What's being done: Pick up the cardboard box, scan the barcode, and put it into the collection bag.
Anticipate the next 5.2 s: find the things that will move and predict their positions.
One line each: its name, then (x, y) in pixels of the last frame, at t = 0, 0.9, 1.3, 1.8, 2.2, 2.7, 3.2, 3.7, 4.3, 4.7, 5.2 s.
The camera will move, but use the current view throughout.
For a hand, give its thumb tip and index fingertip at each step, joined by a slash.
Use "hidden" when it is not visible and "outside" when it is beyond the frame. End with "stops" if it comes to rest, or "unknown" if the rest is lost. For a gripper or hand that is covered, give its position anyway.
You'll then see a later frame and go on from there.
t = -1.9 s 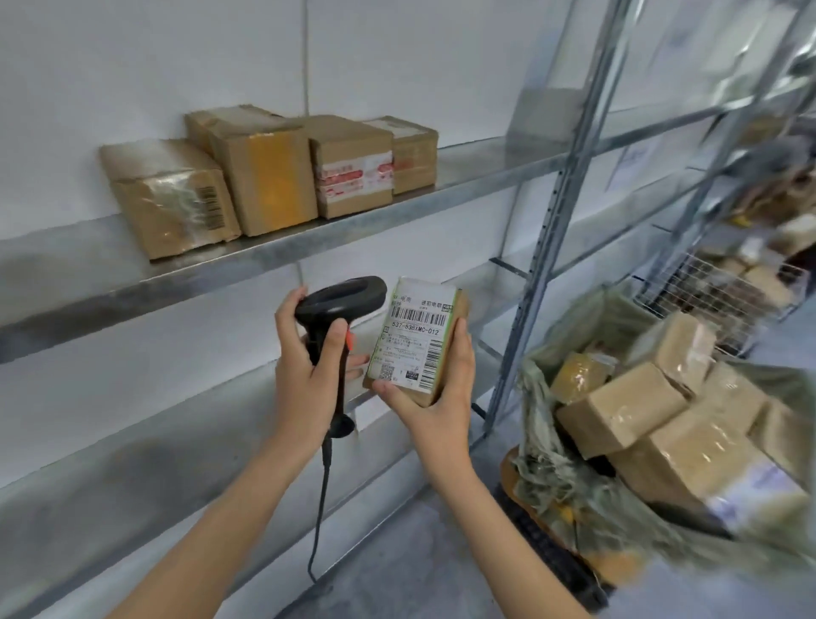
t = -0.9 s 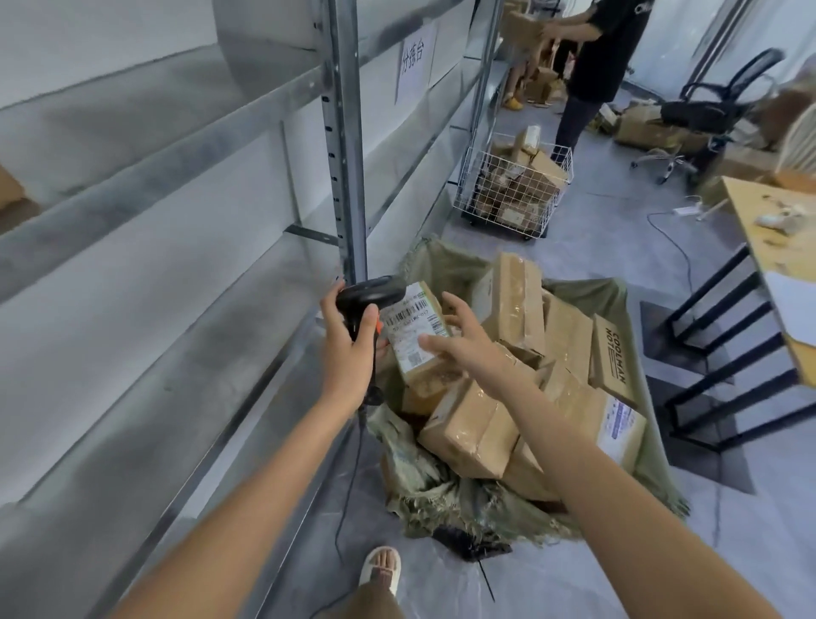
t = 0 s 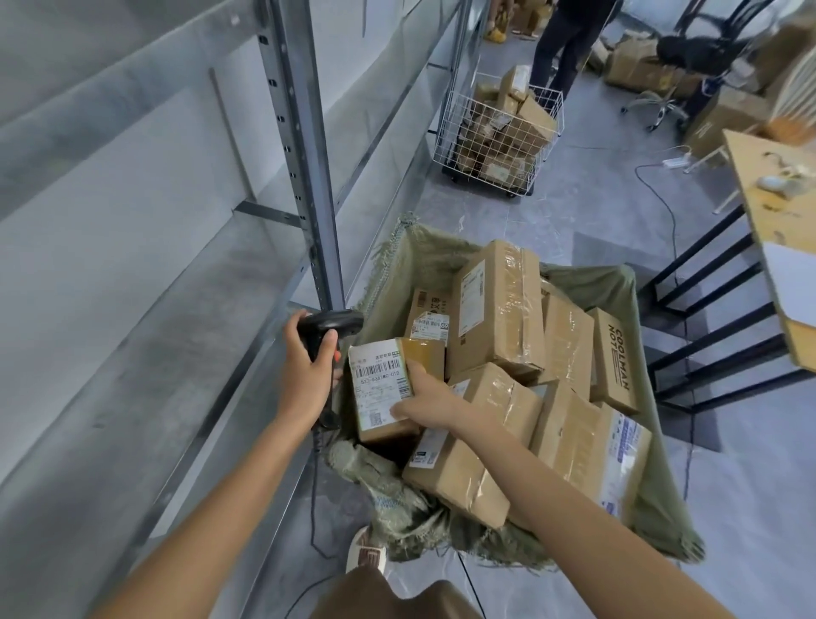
black corded barcode scanner: (325, 331) outside hidden hidden hidden hidden hidden hidden hidden hidden hidden
left hand: (329, 330)/(310, 310) outside unknown
right hand: (395, 412)/(405, 362) outside unknown

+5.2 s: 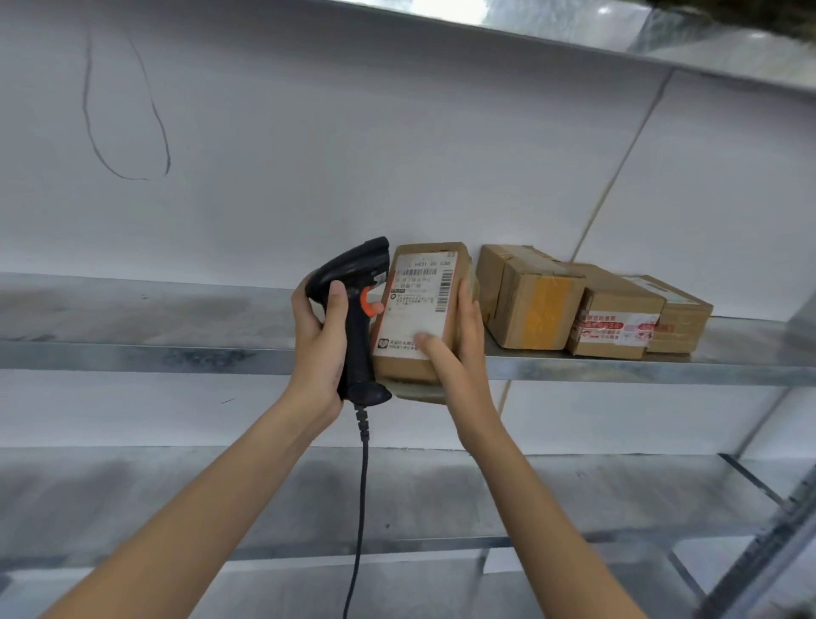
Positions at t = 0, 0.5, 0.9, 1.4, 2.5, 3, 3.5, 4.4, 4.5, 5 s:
black corded barcode scanner: (351, 281) (375, 401) (389, 524) (396, 529) (388, 517) (364, 497) (365, 491) (391, 487) (414, 487) (631, 527)
small cardboard box with clear tape and printed barcode: (425, 319) (450, 441) (487, 556) (492, 549) (453, 538) (434, 522) (436, 519) (460, 529) (480, 542) outside
left hand: (335, 281)/(331, 274) (369, 415)/(356, 378) (393, 533)/(376, 490) (401, 538)/(387, 497) (388, 538)/(378, 481) (358, 522)/(355, 462) (355, 519)/(355, 460) (385, 510)/(386, 456) (410, 510)/(411, 456) (624, 543)/(626, 495)
right hand: (411, 334)/(458, 277) (417, 484)/(490, 420) (454, 599)/(508, 535) (451, 591)/(504, 533) (438, 574)/(466, 496) (422, 537)/(439, 472) (422, 533)/(440, 471) (453, 541)/(465, 485) (476, 550)/(488, 496) outside/(712, 611)

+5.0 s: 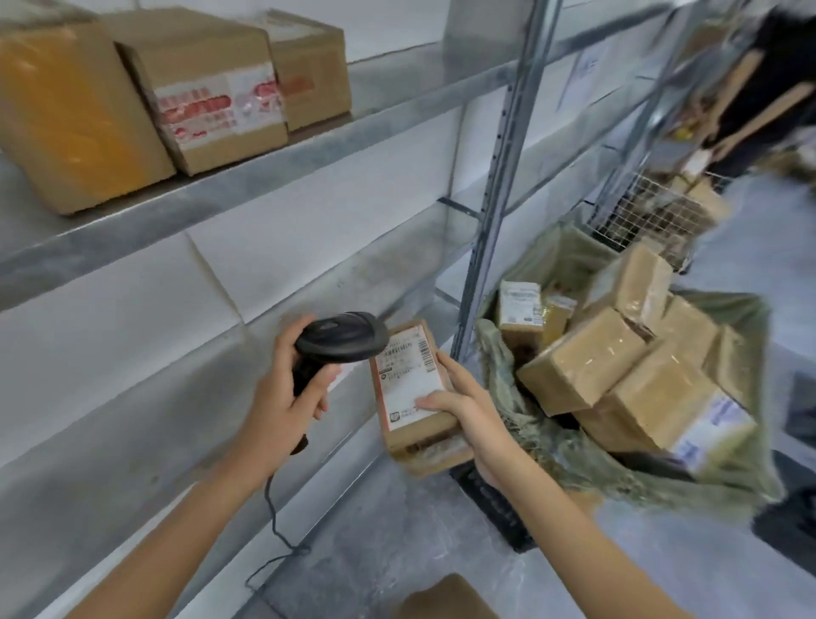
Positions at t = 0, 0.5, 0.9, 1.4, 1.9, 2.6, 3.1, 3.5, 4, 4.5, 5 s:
black corded barcode scanner: (334, 345) (483, 265) (519, 215) (554, 231) (555, 238) (522, 212) (518, 217) (494, 215) (383, 249) outside outside
small cardboard box with clear tape and printed barcode: (418, 398) (549, 310) (581, 261) (554, 296) (561, 296) (542, 261) (545, 264) (545, 264) (545, 264) (545, 264) hidden
cardboard box with yellow tape: (74, 112) (74, 112) (74, 112) (74, 112) (74, 112) (74, 112) (74, 112) (74, 112) (74, 112) (74, 112) (41, 104)
left hand: (335, 363)/(318, 318) (479, 284)/(466, 242) (517, 226)/(513, 196) (557, 231)/(555, 215) (557, 239)/(554, 224) (524, 213)/(516, 200) (519, 218)/(511, 205) (498, 219)/(487, 198) (392, 262)/(356, 220) outside outside
right hand: (416, 404)/(429, 351) (562, 311)/(583, 280) (582, 249)/(613, 235) (560, 272)/(577, 266) (579, 277)/(596, 270) (508, 255)/(553, 248) (511, 254)/(550, 243) (516, 243)/(540, 217) (425, 291)/(427, 234) (140, 190)/(115, 73) outside

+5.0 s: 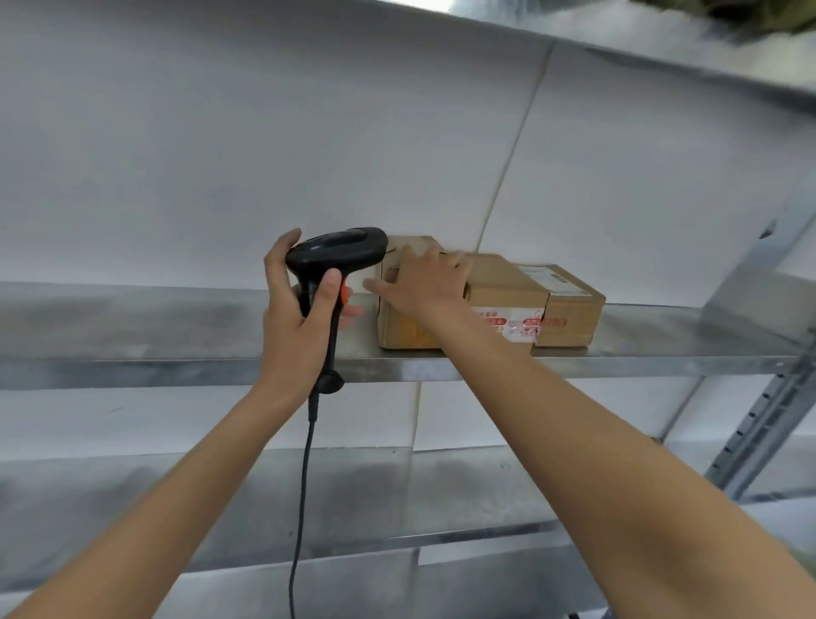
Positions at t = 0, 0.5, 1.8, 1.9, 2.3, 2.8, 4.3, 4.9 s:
black corded barcode scanner: (329, 260) (261, 283) (179, 309) (184, 310) (231, 290) (247, 332) (279, 536) (263, 527)
cardboard box with yellow tape: (411, 294) (365, 287) (316, 302) (321, 296) (329, 311) (356, 350) (385, 545) (377, 534)
left hand: (331, 267)/(300, 231) (257, 284)/(232, 264) (172, 307)/(160, 302) (175, 308)/(167, 304) (211, 291)/(203, 277) (235, 342)/(212, 315) (287, 565)/(263, 510) (270, 557)/(247, 502)
right hand: (369, 278)/(411, 248) (336, 279)/(366, 247) (248, 336)/(314, 269) (254, 341)/(325, 277) (312, 350)/(374, 301) (281, 373)/(395, 315) (370, 575)/(425, 520) (368, 564)/(421, 510)

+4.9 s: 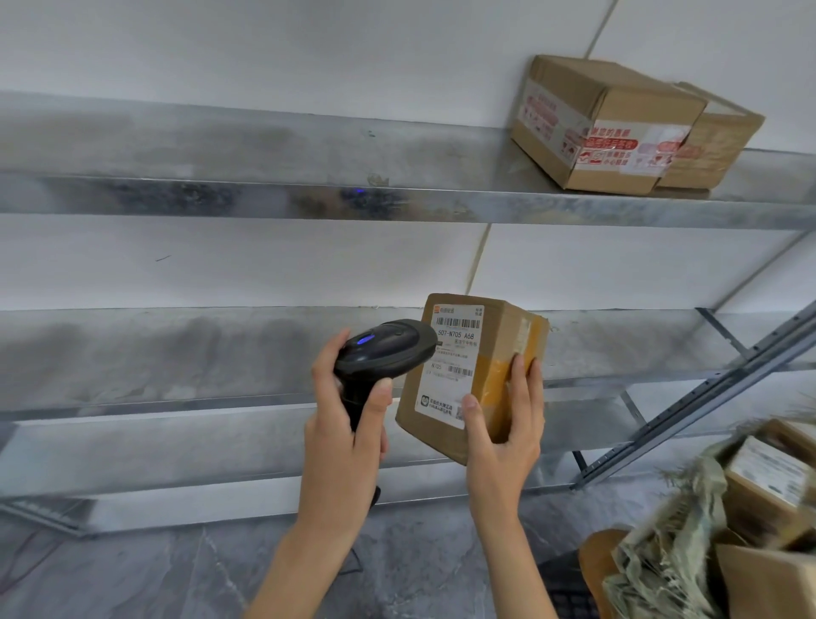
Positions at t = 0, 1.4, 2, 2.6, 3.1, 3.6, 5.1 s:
black corded barcode scanner: (377, 357) (703, 383) outside outside outside outside outside
cardboard box with yellow tape: (473, 374) (803, 469) outside outside outside outside outside
left hand: (388, 385)/(357, 333) (707, 410)/(696, 356) outside outside outside outside outside
right hand: (466, 399)/(518, 354) (769, 485)/outside outside outside outside outside (583, 49)/(598, 49)

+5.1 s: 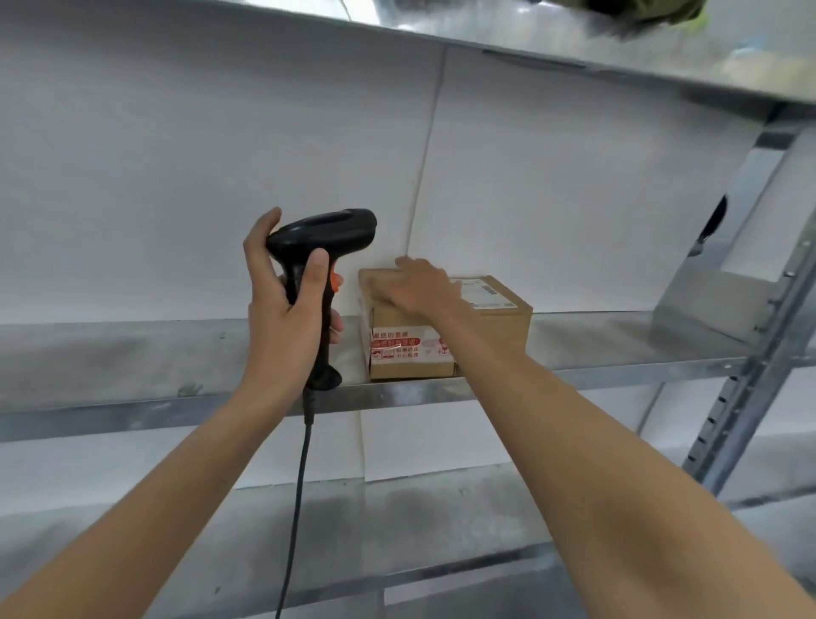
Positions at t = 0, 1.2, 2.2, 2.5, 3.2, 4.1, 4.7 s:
black corded barcode scanner: (315, 245) (284, 335) (309, 365) (348, 354) (386, 514) (416, 585) outside
cardboard box with red and white tape: (408, 327) (394, 353) (427, 362) (455, 362) (493, 532) (563, 579) (592, 596)
left hand: (316, 249)/(282, 209) (271, 337)/(243, 315) (306, 367)/(279, 349) (338, 356)/(321, 339) (379, 527)/(356, 493) (422, 597)/(399, 545) outside
right hand: (366, 275)/(397, 266) (383, 383)/(428, 314) (409, 396)/(473, 319) (465, 372)/(514, 325) (464, 610)/(553, 498) outside/(619, 593) outside/(638, 613)

